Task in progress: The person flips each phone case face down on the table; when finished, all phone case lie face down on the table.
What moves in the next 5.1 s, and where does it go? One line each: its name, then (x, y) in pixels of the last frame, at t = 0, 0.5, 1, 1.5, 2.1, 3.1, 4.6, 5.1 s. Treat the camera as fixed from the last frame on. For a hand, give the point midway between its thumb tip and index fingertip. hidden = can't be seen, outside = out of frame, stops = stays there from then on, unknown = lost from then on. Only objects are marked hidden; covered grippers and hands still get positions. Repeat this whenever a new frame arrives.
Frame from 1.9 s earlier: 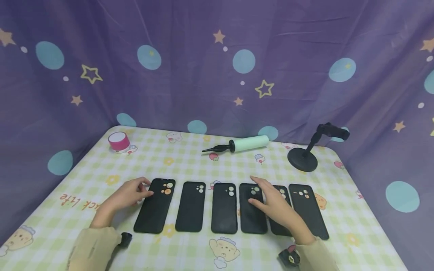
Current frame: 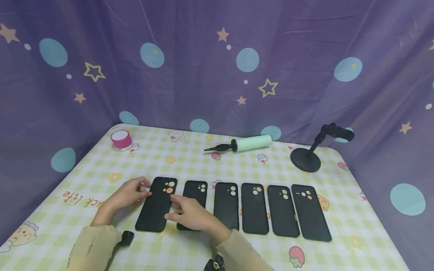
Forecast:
black phone case: (157, 203) (156, 202) (157, 202) (159, 201) (162, 201) (167, 201) (164, 202) (163, 204)
left hand: (144, 192) (144, 192) (148, 188) (152, 185) (156, 185) (161, 191) (151, 191) (151, 191)

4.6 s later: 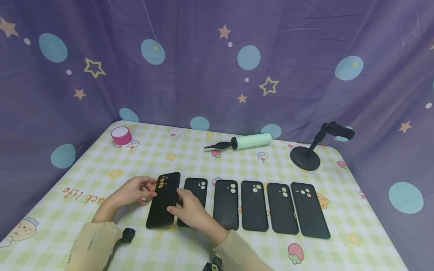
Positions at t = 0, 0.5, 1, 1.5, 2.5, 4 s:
left hand: (151, 188) (151, 188) (151, 188) (154, 181) (180, 185) (180, 188)
right hand: (165, 198) (163, 200) (163, 199) (182, 187) (199, 192) (199, 193)

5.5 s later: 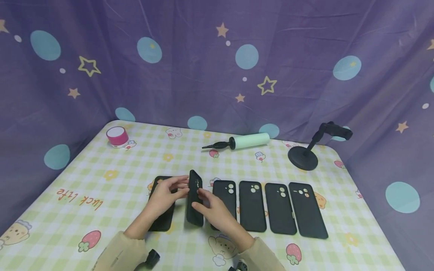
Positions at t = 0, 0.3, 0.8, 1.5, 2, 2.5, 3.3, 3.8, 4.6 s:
left hand: (184, 182) (187, 184) (189, 188) (184, 194) (182, 193) (181, 193) (180, 192) (180, 191) (191, 181)
right hand: (190, 194) (190, 193) (190, 193) (193, 195) (197, 196) (199, 198) (197, 200) (196, 200) (221, 186)

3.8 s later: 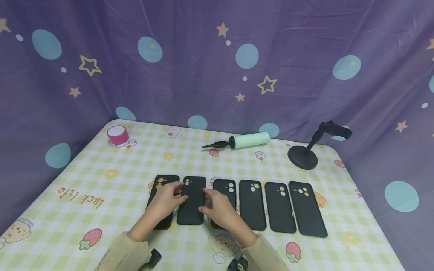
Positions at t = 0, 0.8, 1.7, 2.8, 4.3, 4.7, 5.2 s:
left hand: (181, 190) (191, 180) (213, 191) (209, 189) (209, 187) (210, 185) (212, 183)
right hand: (196, 199) (221, 185) (228, 191) (228, 191) (224, 192) (221, 195) (219, 193)

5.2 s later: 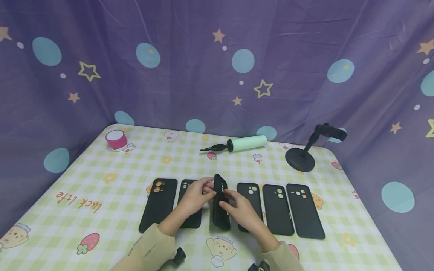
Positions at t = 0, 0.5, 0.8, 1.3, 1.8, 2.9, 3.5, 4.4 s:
left hand: (210, 185) (212, 185) (213, 186) (213, 193) (211, 196) (207, 193) stops

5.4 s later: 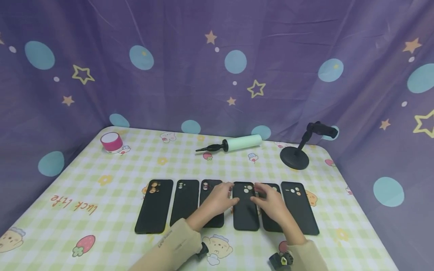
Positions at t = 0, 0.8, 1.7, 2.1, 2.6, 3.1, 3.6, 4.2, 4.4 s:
right hand: (248, 190) (248, 194) (244, 195) (240, 195) (239, 190) (237, 190) (239, 190) (243, 192) (246, 193)

